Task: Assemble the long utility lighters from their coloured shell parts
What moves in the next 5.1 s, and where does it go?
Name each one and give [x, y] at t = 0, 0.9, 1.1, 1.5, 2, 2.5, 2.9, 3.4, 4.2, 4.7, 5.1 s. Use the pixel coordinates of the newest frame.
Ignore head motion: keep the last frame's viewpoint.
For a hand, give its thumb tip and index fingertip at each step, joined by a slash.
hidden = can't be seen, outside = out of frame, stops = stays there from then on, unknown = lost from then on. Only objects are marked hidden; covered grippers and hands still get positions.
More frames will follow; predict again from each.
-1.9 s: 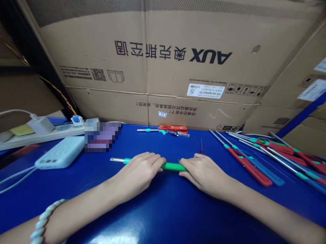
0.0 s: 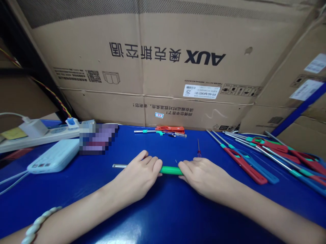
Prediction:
green utility lighter: [167, 170] [163, 170] [161, 172] [161, 173] [161, 174] [161, 174] [162, 173] [161, 173] [162, 174] [163, 175] [167, 179]
small purple-handled screwdriver: [199, 152] [199, 152] [199, 152] [199, 152] [199, 152] [199, 152] [199, 156] [188, 154] [186, 153] [186, 154] [185, 159]
left hand: [162, 167]/[156, 173] [161, 173]/[174, 165] [159, 175]/[174, 169] [163, 178]/[173, 170] [163, 178]/[174, 169] [163, 178]/[175, 169] [163, 178]/[173, 170] [163, 178]/[174, 170] [163, 180]/[175, 171] [165, 181]/[176, 173] [164, 184]/[181, 175]
right hand: [180, 172]/[183, 174] [180, 159]/[178, 160] [179, 162]/[174, 163] [177, 162]/[177, 167] [173, 167]/[176, 172] [173, 169]/[176, 166] [201, 151]/[194, 152] [188, 152]/[189, 151] [187, 153]/[184, 153] [186, 156]/[182, 151] [190, 159]/[179, 150]

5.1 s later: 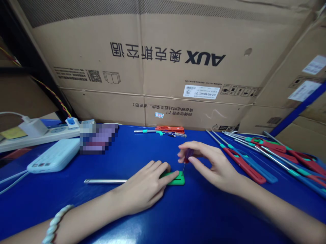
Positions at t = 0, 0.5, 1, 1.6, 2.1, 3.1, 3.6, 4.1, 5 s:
right hand: [191, 159]/[180, 150] [189, 160]/[184, 153] [189, 162]/[177, 149] [187, 166]/[185, 164] [190, 164]/[176, 150] [185, 169]/[180, 159] [188, 166]/[177, 153] [188, 166]/[179, 161] [183, 164]/[181, 161]

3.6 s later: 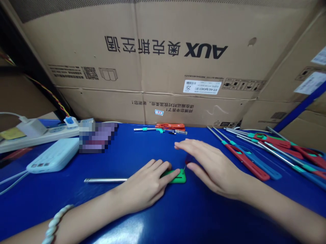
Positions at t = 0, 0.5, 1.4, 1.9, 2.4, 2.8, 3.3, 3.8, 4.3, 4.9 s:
green utility lighter: [169, 176] [168, 176] [168, 176] [168, 177] [168, 177] [168, 178] [168, 178] [171, 175] [169, 171] [200, 152]
small purple-handled screwdriver: [187, 161] [188, 161] [189, 158] [189, 155] [190, 158] [188, 156] [189, 160] [196, 158] [202, 160] [234, 143]
left hand: [165, 183]/[182, 173] [165, 183]/[182, 173] [163, 183]/[181, 173] [165, 182]/[182, 173] [165, 182]/[182, 174] [166, 182]/[178, 175] [167, 183]/[173, 178] [165, 179]/[174, 178] [156, 172]/[168, 177] [157, 174]/[167, 179]
right hand: [188, 165]/[176, 151] [188, 164]/[178, 159] [183, 162]/[181, 160] [189, 158]/[179, 149] [181, 163]/[186, 160] [188, 161]/[179, 150] [182, 166]/[186, 165] [192, 158]/[193, 160] [175, 183]/[171, 169] [198, 149]/[201, 153]

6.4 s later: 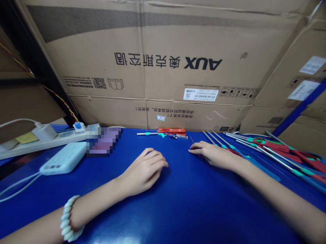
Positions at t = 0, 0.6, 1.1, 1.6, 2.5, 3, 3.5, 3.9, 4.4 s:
pair of red lighter shell halves: [172, 131] [174, 130] [175, 136] [176, 144] [176, 160] [174, 161] [174, 156] [173, 155] [181, 156]
metal nozzle tube with wired igniter: [151, 134] [151, 134] [149, 140] [147, 146] [156, 173] [151, 171] stops
clear lighter gas tank: [182, 137] [182, 137] [182, 137] [187, 150] [191, 177] [191, 177] [191, 177] [189, 174] [195, 146]
left hand: [161, 167]/[169, 170] [169, 130]/[168, 132] unknown
right hand: [201, 153]/[187, 153] [200, 145]/[193, 146] [200, 145]/[193, 147] [199, 145]/[193, 147] [184, 160]/[183, 154] [182, 171]/[183, 168] [182, 161]/[183, 163] [188, 176]/[190, 175] [192, 149]/[195, 150]

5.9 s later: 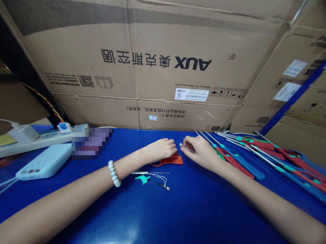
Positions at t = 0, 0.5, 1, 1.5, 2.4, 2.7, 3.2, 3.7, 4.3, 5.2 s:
clear lighter gas tank: [185, 146] [184, 147] [172, 161] [170, 170] [167, 162] [165, 164] [165, 166] [167, 158] [167, 160] [166, 165]
left hand: [173, 152]/[170, 154] [164, 145]/[170, 151] [162, 158]/[160, 164] [168, 169]/[164, 169] [161, 161]/[158, 170] [161, 162]/[158, 172] [163, 165]/[159, 176] [163, 166]/[165, 168] [160, 162]/[162, 166] [162, 162]/[161, 168]
right hand: [182, 148]/[185, 149] [181, 149]/[183, 151] [174, 163]/[171, 161] [169, 169]/[168, 172] [167, 165]/[164, 164] [167, 167]/[162, 166] [165, 168]/[166, 170] [171, 160]/[169, 165] [170, 161]/[167, 164] [168, 165]/[168, 171]

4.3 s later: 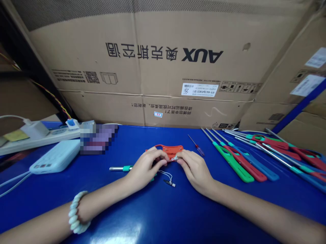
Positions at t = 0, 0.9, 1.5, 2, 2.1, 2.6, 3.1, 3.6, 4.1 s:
clear lighter gas tank: [176, 159] [175, 163] [174, 163] [174, 164] [174, 164] [173, 164] [174, 164] [173, 164] [172, 166]
left hand: [167, 160]/[169, 163] [169, 160]/[169, 166] [169, 161]/[169, 167] [170, 162]/[169, 167] [169, 162]/[169, 167] [170, 162]/[169, 169] [168, 163]/[169, 167] [168, 164]/[169, 170] [168, 165]/[167, 174]
right hand: [178, 159]/[174, 161] [176, 163]/[175, 169] [176, 164]/[175, 169] stops

